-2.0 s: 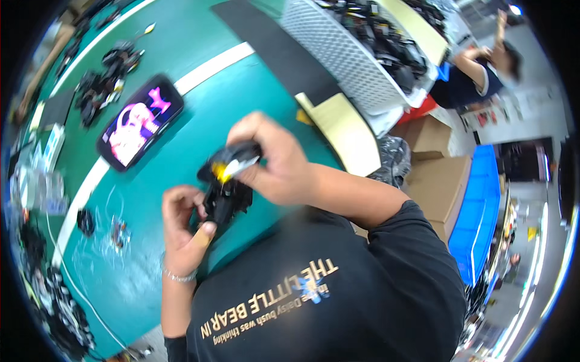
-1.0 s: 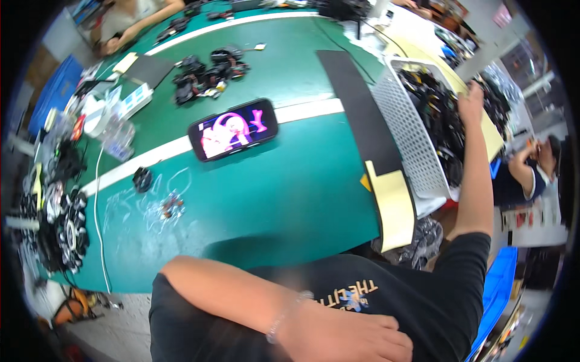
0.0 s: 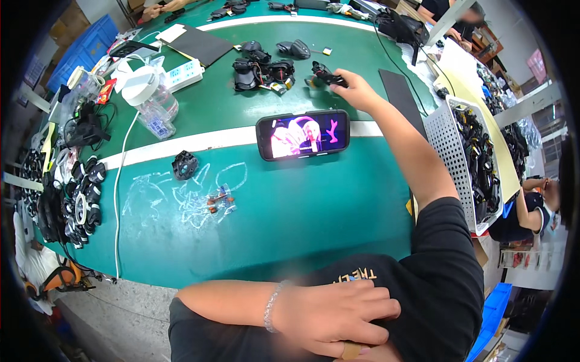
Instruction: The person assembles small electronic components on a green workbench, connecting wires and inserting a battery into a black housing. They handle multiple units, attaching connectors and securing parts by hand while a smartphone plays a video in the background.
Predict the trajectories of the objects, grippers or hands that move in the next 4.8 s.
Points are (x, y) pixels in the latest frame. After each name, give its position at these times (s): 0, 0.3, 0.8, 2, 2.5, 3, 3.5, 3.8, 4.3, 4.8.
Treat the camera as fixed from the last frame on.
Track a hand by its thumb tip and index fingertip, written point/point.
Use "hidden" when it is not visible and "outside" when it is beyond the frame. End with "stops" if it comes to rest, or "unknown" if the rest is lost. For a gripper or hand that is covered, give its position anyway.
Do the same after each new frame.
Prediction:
black housing with wired battery: (326, 77) (383, 74) (374, 212) (336, 219) (340, 214) (339, 214) (339, 209) (339, 215) (337, 216) (346, 221)
left hand: (364, 359)/(372, 341) outside/(401, 347) (304, 183)/(324, 172) (337, 204)/(343, 195) (343, 212)/(337, 205) (340, 211)/(335, 203) (338, 211)/(334, 201) (337, 216)/(334, 206) (338, 218)/(336, 207) (335, 223)/(337, 216)
right hand: (330, 87)/(330, 78) (390, 77)/(375, 64) (386, 205)/(385, 209) (358, 205)/(345, 199) (359, 202)/(351, 192) (364, 207)/(359, 197) (359, 209)/(358, 203) (354, 210)/(353, 209) (349, 206)/(348, 199) (351, 216)/(350, 208)

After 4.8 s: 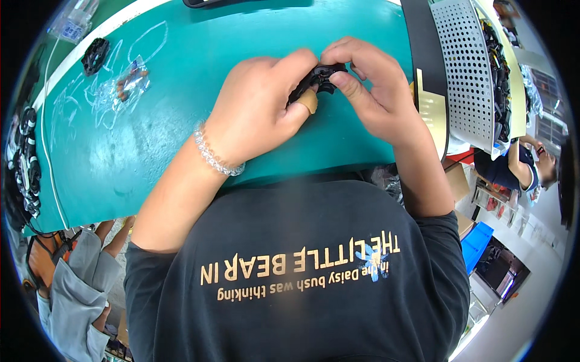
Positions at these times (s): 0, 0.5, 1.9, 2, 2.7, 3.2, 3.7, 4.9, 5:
black housing with wired battery: (321, 79) (322, 82) (327, 89) (310, 86) (294, 75) (301, 63) (310, 78) (317, 124) (317, 138)
left hand: (303, 91)/(305, 79) (321, 95)/(316, 85) (324, 105)/(305, 96) (323, 93)/(297, 87) (302, 63)/(291, 58) (314, 62)/(299, 57) (324, 94)/(313, 61) (341, 123)/(349, 117) (343, 148)/(359, 139)
right hand: (329, 78)/(328, 64) (328, 77)/(337, 62) (331, 90)/(338, 75) (319, 89)/(327, 69) (330, 45)/(317, 27) (316, 70)/(320, 55) (344, 61)/(325, 46) (327, 46)/(288, 57) (329, 67)/(283, 81)

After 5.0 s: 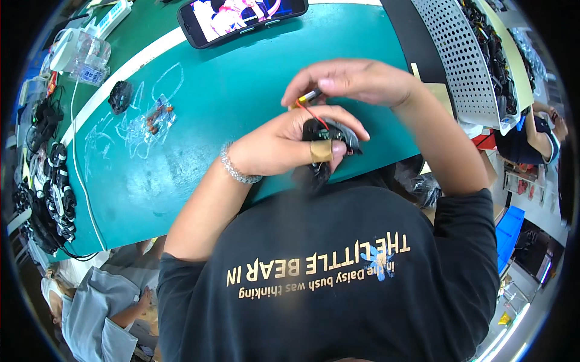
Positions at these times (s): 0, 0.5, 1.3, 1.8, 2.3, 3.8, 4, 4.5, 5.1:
black housing with wired battery: (324, 145) (324, 143) (334, 138) (329, 137) (321, 138) (309, 132) stops
small black foam pad: hidden hidden hidden hidden hidden (355, 70) (323, 69) (319, 80) (321, 83)
left hand: (346, 149)/(362, 139) (344, 149)/(355, 139) (345, 151)/(352, 130) (330, 122)/(343, 110) (313, 101)/(320, 97) (288, 79)/(296, 78) (296, 80)/(298, 72) (307, 94)/(295, 84) (308, 94)/(296, 84)
right hand: (320, 83)/(288, 101) (355, 86)/(323, 80) (362, 103)/(342, 84) (345, 114)/(326, 76) (385, 83)/(391, 58) (368, 80)/(362, 60) (330, 77)/(324, 58) (313, 82)/(320, 73) (313, 85)/(325, 74)

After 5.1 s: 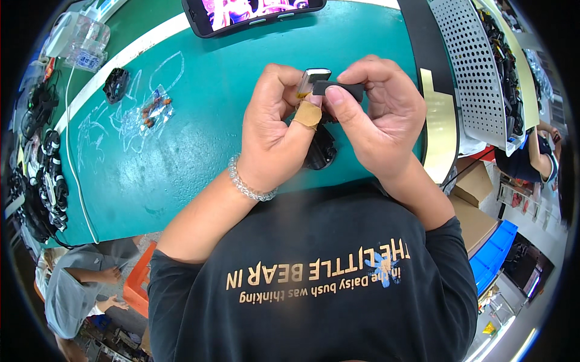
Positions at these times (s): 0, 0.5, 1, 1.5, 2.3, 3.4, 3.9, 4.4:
black housing with wired battery: (320, 145) (320, 146) (320, 145) (322, 147) (324, 142) hidden (321, 166) (310, 146)
small black foam pad: (337, 90) (336, 85) (337, 84) (336, 85) (322, 84) (328, 182) (329, 113) (335, 84)
left hand: (320, 99)/(309, 87) (322, 104)/(308, 91) (322, 105)/(310, 96) (323, 105)/(313, 95) (303, 84)/(319, 75) (318, 170)/(332, 173) (320, 113)/(329, 117) (311, 90)/(307, 76)
right hand: (329, 91)/(342, 80) (327, 86)/(339, 77) (332, 83)/(342, 77) (316, 92)/(325, 82) (339, 82)/(342, 86) (339, 197)/(317, 153) (341, 151)/(331, 101) (333, 89)/(330, 76)

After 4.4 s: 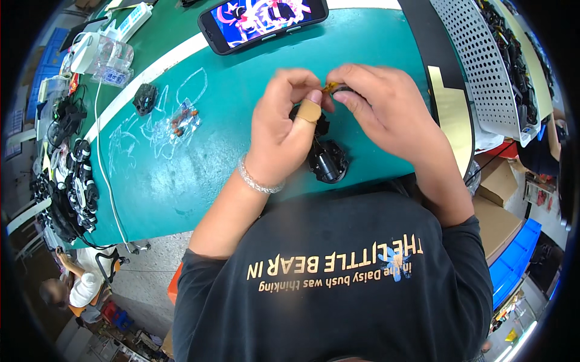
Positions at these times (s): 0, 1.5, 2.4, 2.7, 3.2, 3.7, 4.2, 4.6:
black housing with wired battery: (324, 148) (324, 136) (321, 123) (312, 87) (315, 90) (319, 93) (320, 95) (326, 99)
small black foam pad: (342, 90) (322, 83) (328, 67) (331, 61) (327, 68) (329, 70) stops
left hand: (321, 97)/(316, 85) (312, 89)/(308, 84) (324, 109)/(310, 87) (308, 84)/(296, 64) (308, 88)/(301, 65) (313, 90)/(309, 69) (316, 93)/(312, 70) (317, 100)/(314, 74)
right hand: (341, 94)/(337, 83) (314, 88)/(312, 74) (301, 90)/(294, 79) (319, 63)/(326, 54) (315, 74)/(320, 66) (320, 76)/(327, 68) (320, 76)/(326, 68) (325, 81)/(323, 71)

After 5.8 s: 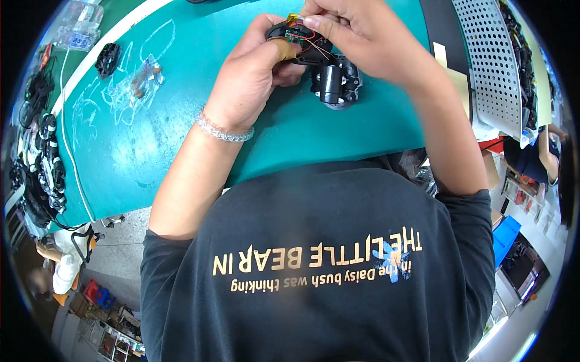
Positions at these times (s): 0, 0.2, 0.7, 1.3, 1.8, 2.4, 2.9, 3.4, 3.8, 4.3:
black housing with wired battery: (317, 58) (314, 54) (313, 53) (304, 49) (298, 40) (298, 36) (301, 36) (304, 40) (314, 45) (319, 56)
left hand: (293, 46)/(302, 28) (293, 43)/(298, 26) (294, 47)/(295, 32) (294, 41)/(294, 25) (299, 37)/(305, 23) (299, 33)/(304, 22) (293, 37)/(298, 21) (290, 41)/(292, 20) (300, 44)/(301, 21) (299, 57)/(298, 34)
right hand: (311, 18)/(323, 22) (308, 15)/(321, 15) (326, 31)/(326, 27) (311, 34)/(309, 25) (312, 32)/(291, 18) (319, 42)/(306, 18) (316, 58)/(304, 33) (320, 64)/(313, 31) (328, 26)/(329, 16) (312, 35)/(321, 34)

